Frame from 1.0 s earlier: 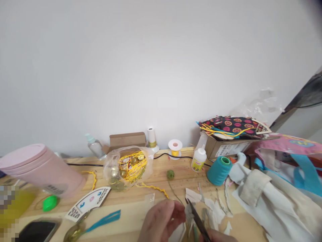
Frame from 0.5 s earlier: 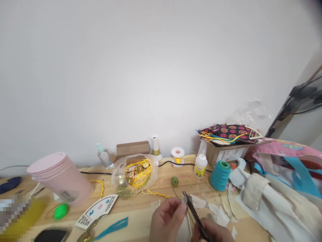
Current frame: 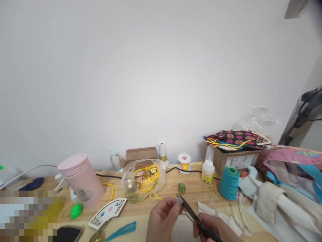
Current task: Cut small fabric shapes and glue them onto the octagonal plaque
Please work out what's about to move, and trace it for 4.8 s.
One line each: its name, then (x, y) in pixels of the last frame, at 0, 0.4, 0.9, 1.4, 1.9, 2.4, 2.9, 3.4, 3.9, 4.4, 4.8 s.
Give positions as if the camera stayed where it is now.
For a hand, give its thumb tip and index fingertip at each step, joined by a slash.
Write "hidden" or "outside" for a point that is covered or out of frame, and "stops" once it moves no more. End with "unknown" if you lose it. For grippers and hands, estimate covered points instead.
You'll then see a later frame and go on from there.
black scissors: (198, 222) (207, 232) outside outside (215, 241) outside stops
small grey fabric flower shape: (180, 201) (189, 214) (192, 222) (194, 225) (194, 224) (192, 221) (192, 224) (190, 220) (188, 220) (192, 225) (193, 226)
left hand: (180, 201)/(181, 206) (192, 215)/(190, 221) (195, 222)/(193, 234) (196, 223)/(195, 236) (190, 217)/(191, 222) (196, 223)/(196, 226) (196, 227)/(194, 232) (192, 220)/(191, 221) (192, 220)/(192, 222) (197, 226)/(196, 239) (197, 227)/(196, 238)
right hand: outside/(193, 240) outside outside outside outside outside outside outside outside outside outside

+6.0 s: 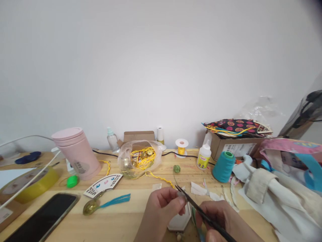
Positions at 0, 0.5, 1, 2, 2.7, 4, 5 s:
left hand: (185, 197)/(182, 208) (183, 198)/(181, 208) (182, 190)/(180, 194) (185, 192)/(183, 198) (182, 190)/(182, 196) (184, 193)/(182, 199) (183, 194)/(182, 201)
right hand: (207, 238)/(207, 236) (208, 238)/(208, 236) (204, 240)/(205, 232) (205, 232)/(196, 229) (200, 229)/(201, 231) (204, 236)/(204, 235) outside/(200, 230)

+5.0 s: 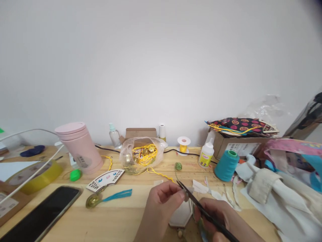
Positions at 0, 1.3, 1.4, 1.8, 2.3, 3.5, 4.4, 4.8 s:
black scissors: (203, 211) (205, 212) (205, 212) (206, 214) (208, 215) (210, 196) (214, 196) (214, 196)
small grey fabric flower shape: (185, 196) (184, 196) (184, 194) (185, 197) (186, 199) (166, 200) (171, 202) (171, 204)
left hand: (186, 191)/(184, 198) (185, 190)/(183, 196) (185, 191)/(183, 198) (189, 193)/(186, 201) (189, 197)/(185, 202) (168, 197)/(166, 199) (173, 210)/(174, 200) (172, 207)/(174, 206)
right hand: (213, 241)/(202, 227) (217, 241)/(203, 225) outside/(202, 225) (216, 237)/(204, 230) (214, 236)/(211, 232) (218, 199)/(206, 186) (171, 203)/(170, 211) (176, 201)/(174, 206)

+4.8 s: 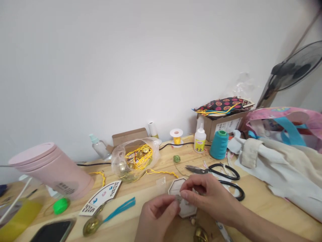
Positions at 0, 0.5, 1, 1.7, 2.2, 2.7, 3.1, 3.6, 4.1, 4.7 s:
black scissors: (215, 176) (215, 176) (215, 176) (215, 179) (219, 173) (201, 194) (210, 182) (197, 188) (204, 199) (204, 198)
small grey fabric flower shape: (178, 199) (177, 197) (167, 193) (168, 196) (177, 200) (184, 194) (190, 189) (177, 189) (179, 191) (181, 192)
grey fabric offcut with hole: (190, 200) (190, 200) (194, 191) (221, 214) stops
left hand: (179, 202)/(181, 200) (176, 198)/(180, 201) (167, 193)/(169, 194) (172, 197)/(168, 198) (180, 201)/(177, 205) unknown
right hand: (182, 195)/(181, 200) (181, 186)/(182, 195) (197, 188)/(191, 195) (228, 182)/(222, 178) (204, 176)/(200, 167) (191, 202)/(184, 190) (194, 186)/(191, 173) (195, 209)/(187, 188) (202, 216)/(196, 210) (200, 215)/(210, 215)

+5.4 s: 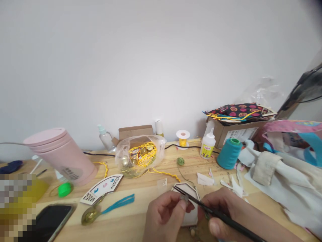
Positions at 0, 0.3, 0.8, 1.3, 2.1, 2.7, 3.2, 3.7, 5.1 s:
black scissors: (212, 212) (212, 213) (211, 212) (211, 212) (214, 194) (217, 200) (208, 203) (203, 208) (221, 192)
small grey fabric flower shape: (185, 198) (184, 198) (185, 199) (186, 200) (189, 199) (196, 205) (186, 199) (179, 198) (181, 193)
left hand: (189, 198)/(193, 208) (188, 199)/(193, 209) (187, 199)/(193, 208) (189, 200)/(193, 211) (191, 199)/(196, 212) (199, 205)/(202, 207) (188, 196)/(190, 198) (182, 191)/(187, 188) (182, 190)/(184, 190)
right hand: (203, 230)/(213, 232) (207, 234)/(204, 224) (209, 237)/(198, 218) (224, 231)/(211, 227) (197, 203)/(196, 190) (203, 202)/(197, 197) (197, 229)/(198, 200) (191, 225)/(192, 200) (201, 186)/(201, 183)

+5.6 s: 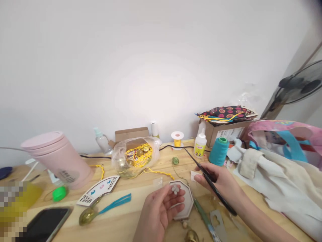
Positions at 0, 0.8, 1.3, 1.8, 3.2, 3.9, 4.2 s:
black scissors: (210, 181) (204, 196) (206, 191) (234, 179) (237, 173) stops
small grey fabric flower shape: (176, 190) (185, 199) (186, 198) (180, 194) (182, 199) (189, 199) (190, 197)
grey fabric offcut with hole: (217, 221) (217, 221) (217, 221) (217, 221) (205, 190) (195, 193) (196, 194)
left hand: (171, 184)/(179, 186) (187, 198)/(181, 183) (186, 195)/(182, 183) (182, 190)/(176, 189) (182, 198)/(181, 189) (191, 201)/(188, 201) (190, 200)/(188, 200)
right hand: (195, 175)/(195, 174) (192, 195)/(189, 192) (193, 197)/(188, 191) (232, 178)/(220, 174) (206, 189)/(201, 179) (193, 196)/(189, 191) (194, 199)/(189, 192)

